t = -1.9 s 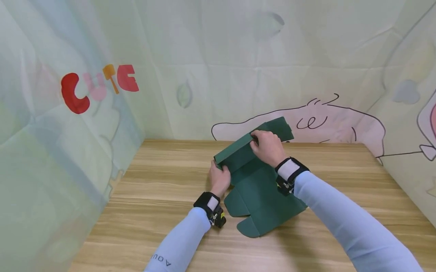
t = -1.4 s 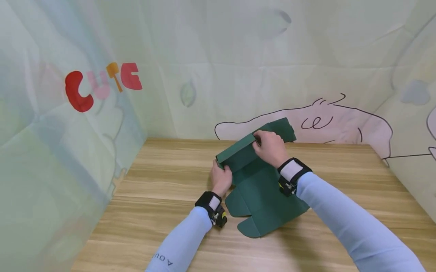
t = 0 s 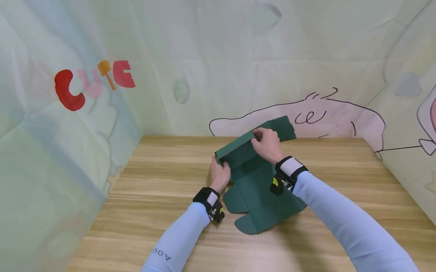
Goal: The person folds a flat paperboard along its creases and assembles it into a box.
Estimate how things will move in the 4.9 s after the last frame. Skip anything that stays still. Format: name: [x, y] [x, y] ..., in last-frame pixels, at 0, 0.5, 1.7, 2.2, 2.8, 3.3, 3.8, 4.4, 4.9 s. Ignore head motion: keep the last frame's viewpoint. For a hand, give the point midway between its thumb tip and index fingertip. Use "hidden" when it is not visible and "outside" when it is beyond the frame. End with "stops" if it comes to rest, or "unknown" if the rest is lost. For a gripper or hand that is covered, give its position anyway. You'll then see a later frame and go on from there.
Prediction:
right hand: [257, 136] [260, 137] [276, 150] [269, 150] [269, 153] [269, 152] [271, 151] [278, 135] [287, 124]

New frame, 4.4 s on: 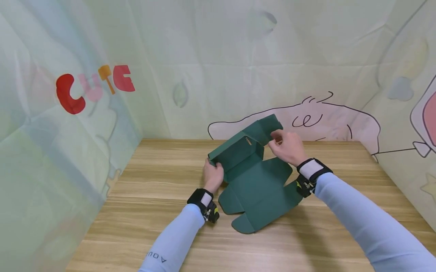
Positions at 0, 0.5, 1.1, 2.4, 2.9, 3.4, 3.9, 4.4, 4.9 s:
dark green paperboard box: [254, 173] [254, 174] [254, 175] [254, 178] [255, 178] [253, 180] [252, 181] [252, 182] [256, 182]
right hand: [275, 138] [284, 127] [278, 134] [270, 149] [265, 149] [263, 151] [261, 158] [263, 151] [263, 150]

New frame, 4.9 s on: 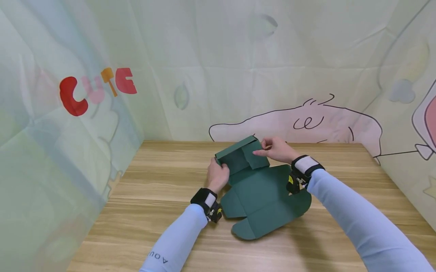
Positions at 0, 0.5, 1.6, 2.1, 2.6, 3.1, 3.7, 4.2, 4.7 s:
right hand: [264, 152] [261, 147] [266, 149] [266, 147] [267, 147] [269, 151] [270, 150] [269, 152] [272, 158]

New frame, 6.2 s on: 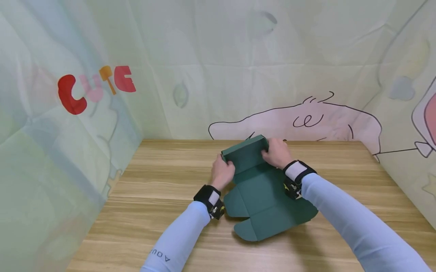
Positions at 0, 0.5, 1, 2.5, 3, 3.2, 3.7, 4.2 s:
dark green paperboard box: [259, 184] [258, 187] [256, 187] [252, 191] [247, 194] [247, 194] [245, 184] [241, 168]
left hand: [232, 157] [233, 158] [232, 158] [232, 159] [233, 160] [232, 157] [225, 150] [218, 139]
right hand: [268, 150] [266, 144] [263, 142] [265, 152] [263, 155] [265, 155] [272, 152] [273, 152]

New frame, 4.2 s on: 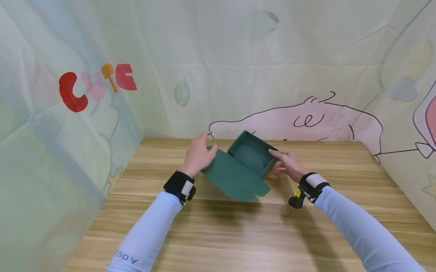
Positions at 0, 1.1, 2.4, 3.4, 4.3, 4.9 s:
dark green paperboard box: [241, 167] [236, 159] [234, 161] [241, 143] [241, 148] [241, 161]
left hand: [219, 138] [210, 144] [218, 127] [217, 146] [225, 155] [226, 166]
right hand: [274, 152] [268, 162] [268, 160] [268, 155] [264, 161] [265, 173]

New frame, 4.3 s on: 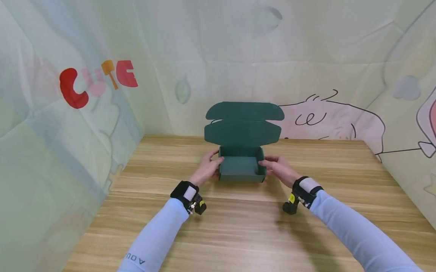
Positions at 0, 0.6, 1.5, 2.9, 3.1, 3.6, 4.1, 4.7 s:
dark green paperboard box: [243, 146] [243, 159] stops
left hand: [226, 153] [227, 164] stops
right hand: [265, 159] [266, 171] [265, 162] stops

